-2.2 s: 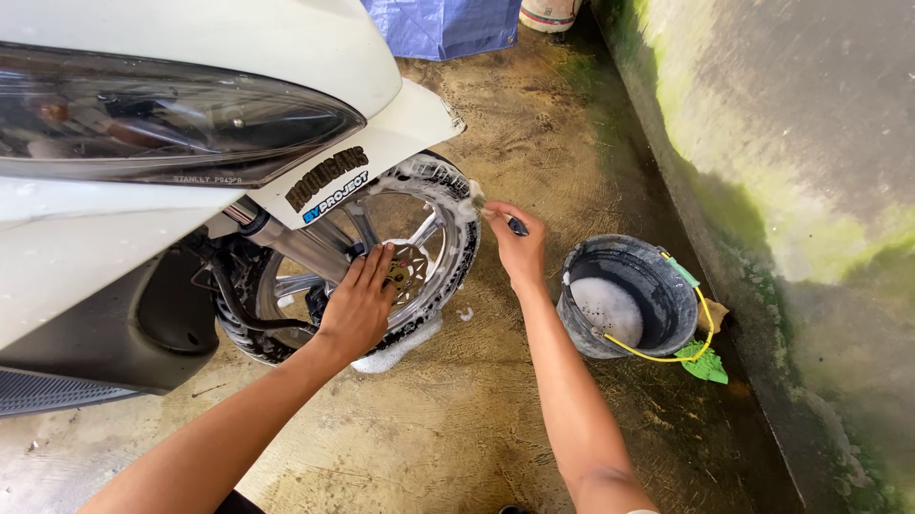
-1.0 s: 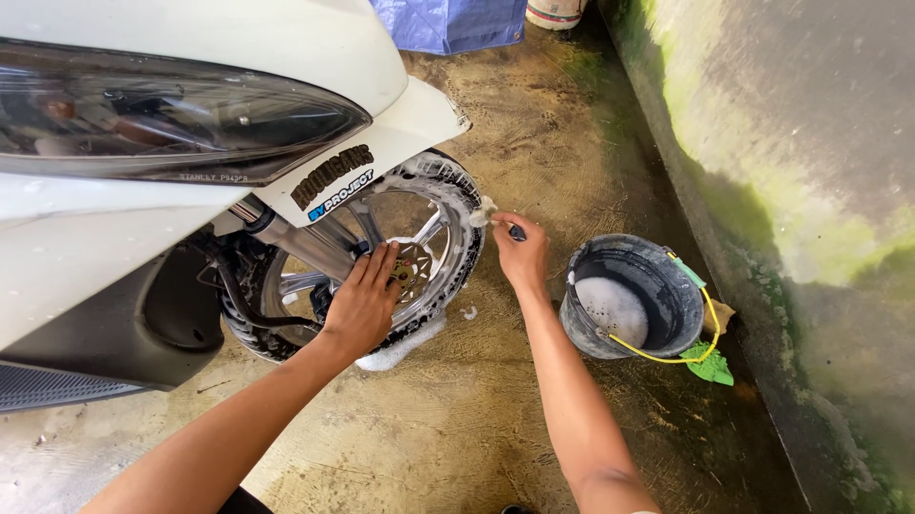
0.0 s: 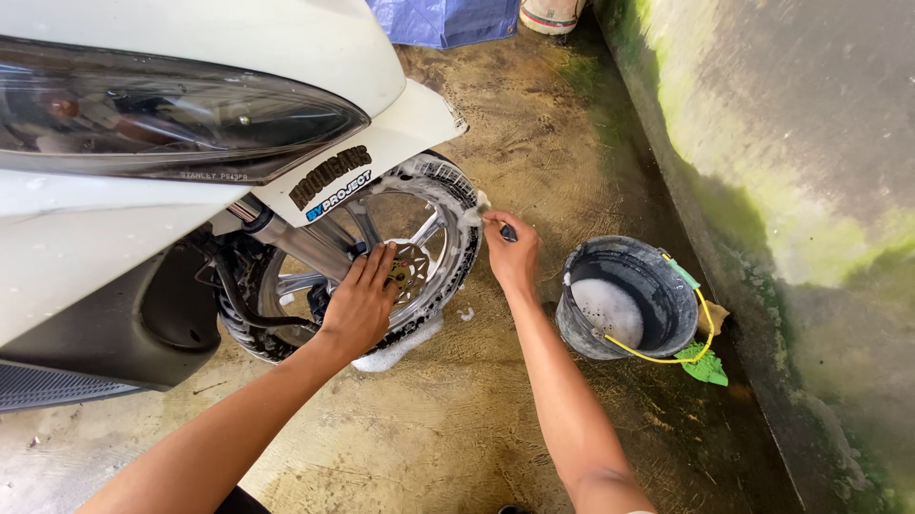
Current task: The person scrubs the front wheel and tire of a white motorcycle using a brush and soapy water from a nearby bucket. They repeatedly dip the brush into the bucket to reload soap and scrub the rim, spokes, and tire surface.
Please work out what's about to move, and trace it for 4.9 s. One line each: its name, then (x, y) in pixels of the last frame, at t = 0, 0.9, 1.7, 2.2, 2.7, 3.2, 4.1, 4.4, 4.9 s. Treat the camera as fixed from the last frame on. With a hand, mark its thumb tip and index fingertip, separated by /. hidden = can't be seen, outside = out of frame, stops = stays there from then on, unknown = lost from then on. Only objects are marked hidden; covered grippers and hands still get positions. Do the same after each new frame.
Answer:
small paintbrush with dark handle: (492, 224) (498, 238) (532, 249) (622, 274) (606, 306) (643, 259) (617, 234) (541, 242) (462, 242)
left hand: (382, 302)/(386, 282) (382, 305)/(388, 281) (432, 310)/(452, 269) (512, 340)/(539, 304) (516, 347)/(543, 315) (526, 345)/(554, 314) (520, 345)/(547, 315) (498, 335)/(523, 303) (438, 319)/(456, 294)
right hand: (487, 227)/(483, 217) (495, 242)/(493, 233) (528, 255)/(524, 245) (619, 280)/(618, 273) (603, 307)/(611, 309) (642, 261)/(641, 256) (623, 240)/(615, 225) (543, 243)/(537, 243) (460, 246)/(450, 242)

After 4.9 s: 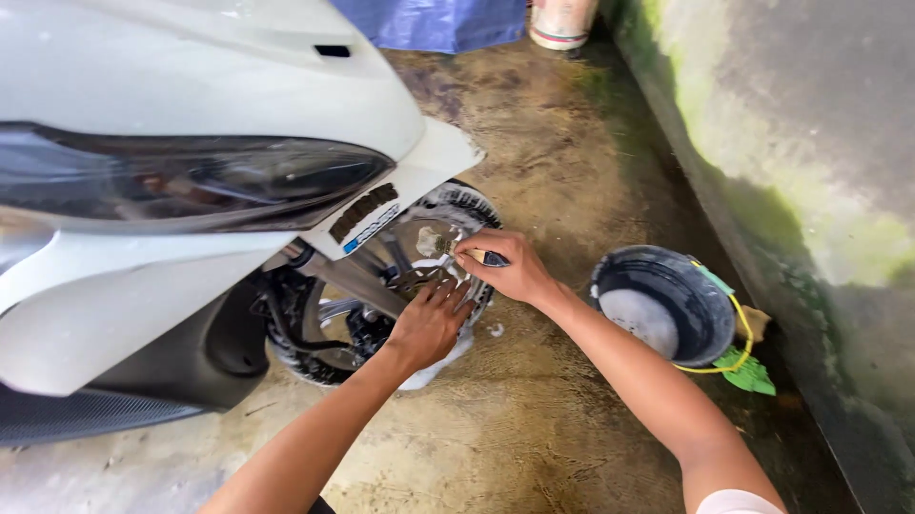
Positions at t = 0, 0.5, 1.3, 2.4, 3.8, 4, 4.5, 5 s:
small paintbrush with dark handle: (463, 250) (467, 259) (442, 258) stops
left hand: (449, 327)/(466, 302) (391, 314)/(406, 287) (380, 324)/(402, 290) stops
right hand: (461, 253)/(451, 250) (462, 266)/(453, 262) (435, 259)/(422, 253) (429, 267)/(412, 268) (432, 262)/(420, 261) stops

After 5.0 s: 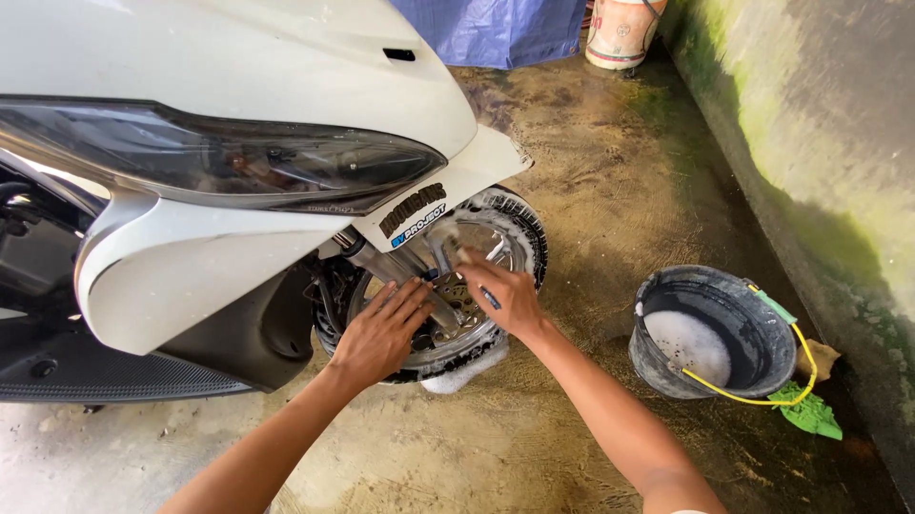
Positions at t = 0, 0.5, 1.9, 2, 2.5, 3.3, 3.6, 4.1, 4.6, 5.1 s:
small paintbrush with dark handle: (469, 273) (469, 272) (463, 243) (462, 241) (473, 236) (465, 246) (462, 254) (458, 255) (459, 262) (464, 268)
right hand: (466, 272)/(456, 270) (465, 273)/(453, 270) (465, 254)/(474, 253) (457, 249)/(466, 249) (472, 245)/(481, 248) (463, 252)/(466, 248) (451, 264)/(477, 279) (451, 254)/(442, 248) (454, 259)/(443, 259) (457, 272)/(451, 273)

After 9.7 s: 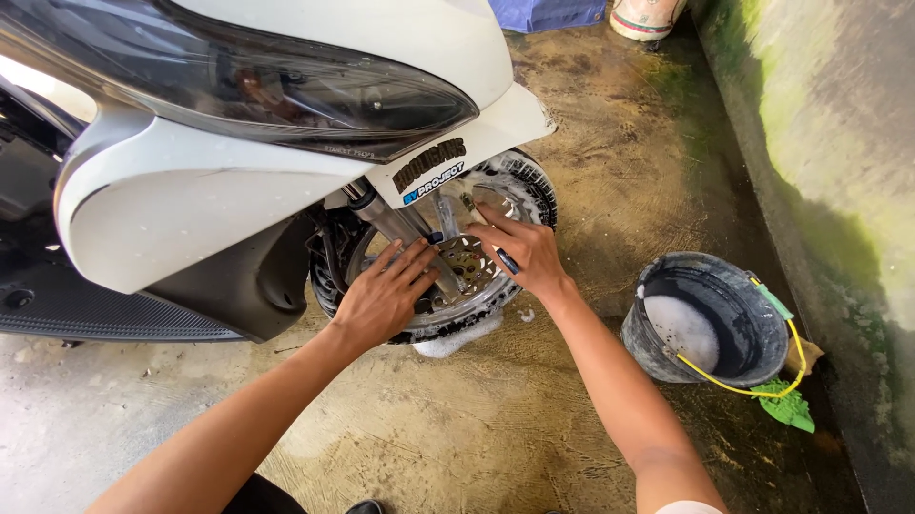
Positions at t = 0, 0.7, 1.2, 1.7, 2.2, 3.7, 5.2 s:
small paintbrush with dark handle: (490, 234) (499, 226) (502, 230) (503, 231) (511, 226) (532, 232) (538, 243)
left hand: (407, 296)/(434, 266) (406, 295)/(434, 267) (406, 294)/(433, 267) (407, 294)/(435, 267) (407, 295)/(435, 268) (425, 300)/(446, 263) (423, 299)/(444, 264)
right hand: (481, 226)/(469, 230) (494, 225)/(484, 226) (494, 225)/(487, 227) (497, 226)/(487, 225) (507, 227)/(497, 225) (533, 238)/(523, 235) (540, 249)/(529, 243)

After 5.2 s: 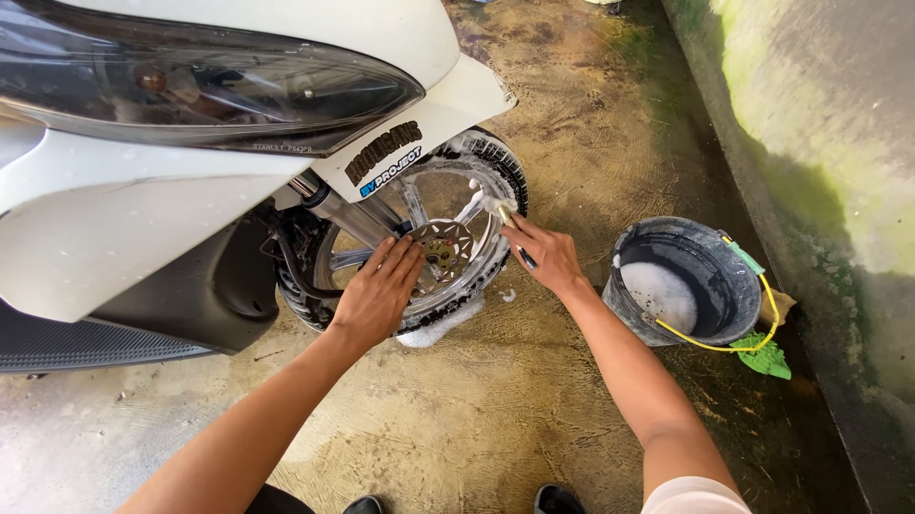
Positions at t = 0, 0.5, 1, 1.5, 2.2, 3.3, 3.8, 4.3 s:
small paintbrush with dark handle: (512, 228) (509, 241) (504, 253) (499, 265) (514, 233) (499, 225) (503, 218) (500, 213)
left hand: (400, 294)/(418, 258) (409, 289)/(420, 257) stops
right hand: (515, 234)/(503, 229) (512, 248)/(501, 242) (504, 260)/(495, 253) (498, 271)/(488, 267) (513, 239)/(504, 235) (499, 230)/(486, 222) (505, 226)/(495, 222) (502, 222)/(493, 219)

